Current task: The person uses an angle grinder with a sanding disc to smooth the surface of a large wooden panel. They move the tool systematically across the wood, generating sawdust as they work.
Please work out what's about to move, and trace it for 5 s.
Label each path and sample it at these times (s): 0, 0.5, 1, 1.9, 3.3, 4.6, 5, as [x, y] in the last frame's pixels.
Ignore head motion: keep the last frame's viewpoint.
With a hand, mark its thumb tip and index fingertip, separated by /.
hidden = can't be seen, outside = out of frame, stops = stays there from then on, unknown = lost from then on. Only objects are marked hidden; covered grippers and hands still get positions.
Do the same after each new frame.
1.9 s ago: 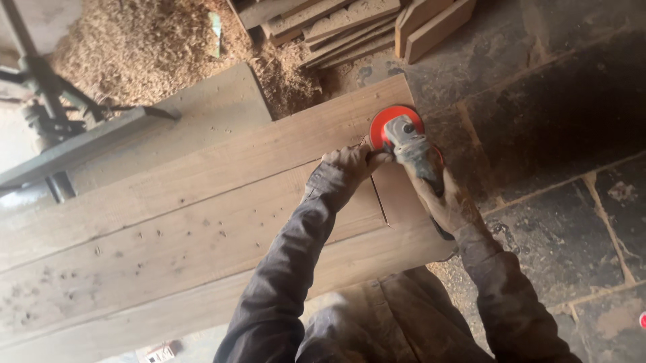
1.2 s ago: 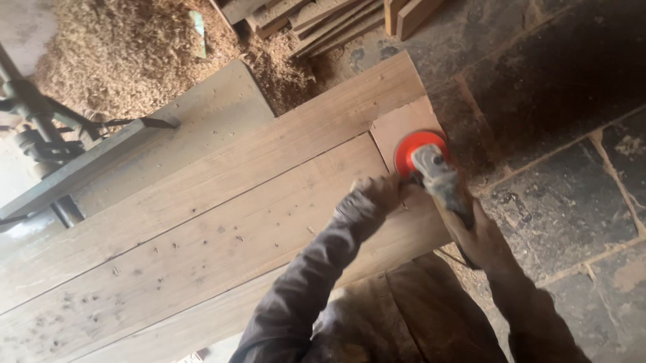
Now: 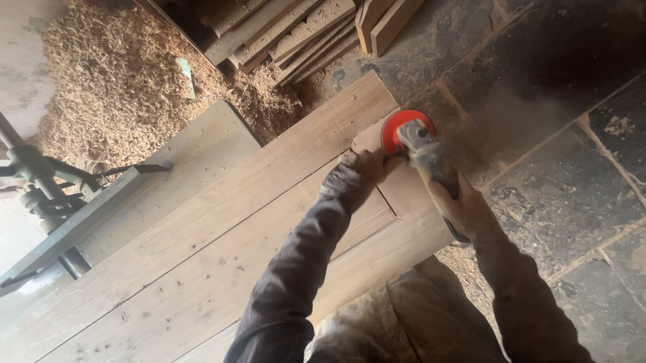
angle grinder with red sanding disc: [422, 149] [451, 191] [474, 226] [400, 101] [409, 119] [332, 134] [230, 215]
left hand: [405, 163]/[389, 159] [435, 204]/[415, 201] [454, 246]/[444, 229] [378, 116]/[355, 109] [388, 132]/[368, 123] [311, 160]/[296, 155] [220, 247]/[220, 240]
right hand: [433, 186]/[445, 170] [461, 234]/[468, 216] [479, 271]/[491, 248] [411, 148]/[406, 129] [418, 154]/[432, 142] [353, 161]/[378, 134] [252, 235]/[264, 201]

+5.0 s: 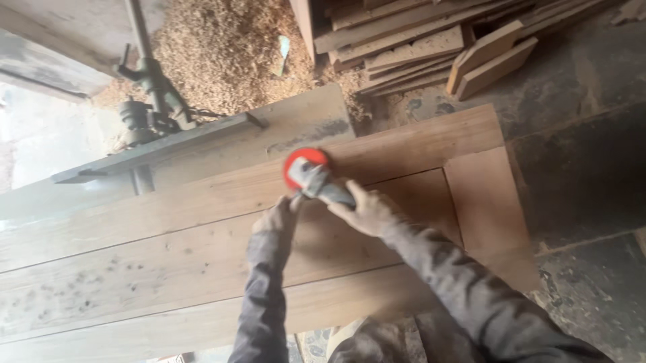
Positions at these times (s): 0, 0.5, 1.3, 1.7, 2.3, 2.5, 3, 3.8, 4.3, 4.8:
angle grinder with red sanding disc: [316, 180] [354, 167] [513, 129] [473, 147] [304, 195] [343, 184] [486, 160] [358, 201] [307, 221] [421, 192]
left hand: [296, 206]/[295, 201] [337, 186]/[325, 191] [484, 146]/[478, 129] [435, 162]/[431, 157] [285, 225]/[286, 217] [326, 203]/[318, 208] [468, 174]/[444, 173] [339, 229]/[331, 223] [293, 247]/[286, 251] [404, 212]/[387, 216]
right hand: [334, 206]/[349, 180] [372, 193]/[387, 170] [526, 165]/[550, 155] [488, 181]/[514, 170] [320, 221]/[333, 192] [362, 212]/[375, 185] [505, 197]/[529, 180] [380, 229]/[393, 205] [330, 244]/[341, 218] [444, 222]/[454, 197]

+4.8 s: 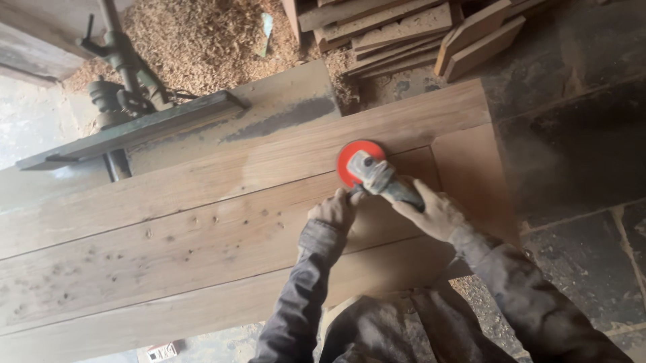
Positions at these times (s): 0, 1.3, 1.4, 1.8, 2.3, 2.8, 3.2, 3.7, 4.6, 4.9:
angle grinder with red sanding disc: [376, 175] [397, 126] [407, 124] [464, 127] [493, 176] [438, 124] [301, 184] [313, 189] [511, 184] [501, 241]
left hand: [359, 196]/[344, 200] [379, 143]/[362, 148] [387, 143]/[369, 145] [448, 136]/[425, 138] [475, 182]/[452, 186] [415, 139]/[395, 133] [282, 206]/[277, 210] [294, 212]/[287, 216] [483, 199]/[468, 187] [477, 251]/[465, 234]
right hand: [397, 204]/[409, 180] [417, 157]/[429, 138] [426, 153]/[438, 138] [480, 165]/[505, 153] [508, 220]/[515, 209] [448, 160]/[476, 147] [317, 209]/[331, 185] [332, 215]/[346, 188] [515, 230]/[508, 211] [514, 284]/[520, 266]

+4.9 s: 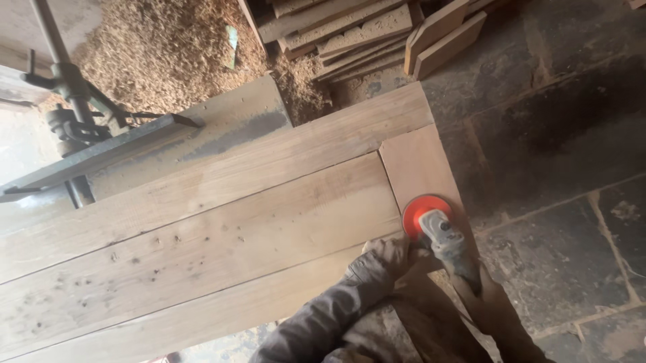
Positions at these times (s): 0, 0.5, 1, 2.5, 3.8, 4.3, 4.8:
angle grinder with red sanding disc: [444, 239] [420, 159] [429, 233] [442, 122] [450, 267] [456, 287] [354, 271]
left hand: [418, 252]/[408, 235] [399, 174]/[383, 167] [398, 258]/[396, 241] [412, 134]/[407, 122] [420, 283]/[414, 262] [415, 306]/[430, 287] [335, 299]/[322, 294]
right hand: [459, 281]/[467, 261] [436, 195]/[458, 176] [446, 276]/[442, 254] [445, 155]/[466, 146] [448, 309]/[466, 288] [457, 332]/[471, 316] [376, 306]/[387, 276]

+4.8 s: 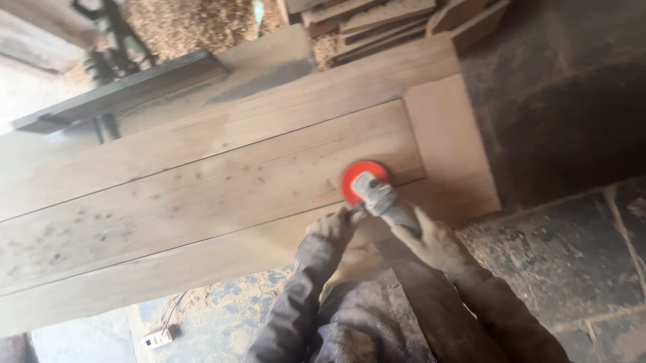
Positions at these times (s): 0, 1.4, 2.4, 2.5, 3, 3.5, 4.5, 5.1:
angle grinder with red sanding disc: [378, 197] [379, 213] [438, 200] [445, 201] [448, 143] [405, 128] [259, 172] [354, 138]
left hand: [359, 220]/[345, 220] [365, 234]/[350, 235] [420, 210]/[397, 203] [426, 212]/[407, 203] [427, 150]/[406, 149] [384, 145]/[364, 141] [250, 192]/[240, 203] [334, 159]/[322, 165]
right hand: [400, 231]/[411, 207] [398, 245]/[409, 217] [447, 240]/[462, 222] [452, 241]/[464, 226] [455, 187]/[446, 170] [418, 161]/[431, 145] [274, 192]/[290, 165] [372, 165]/[388, 145]

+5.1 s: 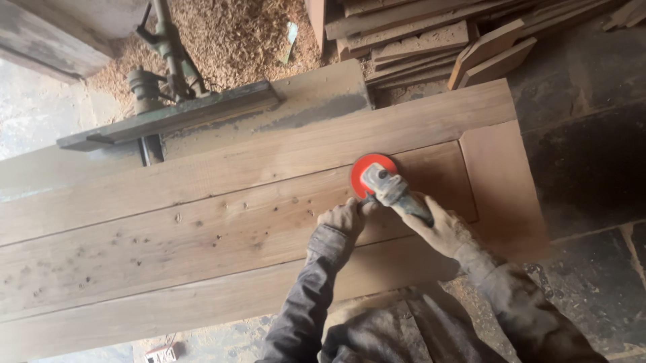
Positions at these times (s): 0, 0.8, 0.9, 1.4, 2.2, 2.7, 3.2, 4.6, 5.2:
angle grinder with red sanding disc: [389, 188] [476, 178] [457, 182] [266, 231] [369, 213] [445, 193] [493, 192] [270, 247] [412, 227]
left hand: [369, 207]/[355, 211] [455, 187]/[431, 185] [437, 197]/[415, 192] [250, 255]/[241, 259] [353, 232]/[338, 235] [430, 209]/[411, 207] [468, 206]/[450, 198] [255, 266]/[246, 277] [392, 241]/[374, 242]
right hand: [408, 217]/[420, 195] [487, 209]/[504, 196] [472, 216]/[481, 211] [283, 257]/[297, 225] [386, 244]/[398, 218] [463, 228]/[471, 210] [505, 236]/[496, 214] [296, 274]/[310, 246] [439, 266]/[441, 253]

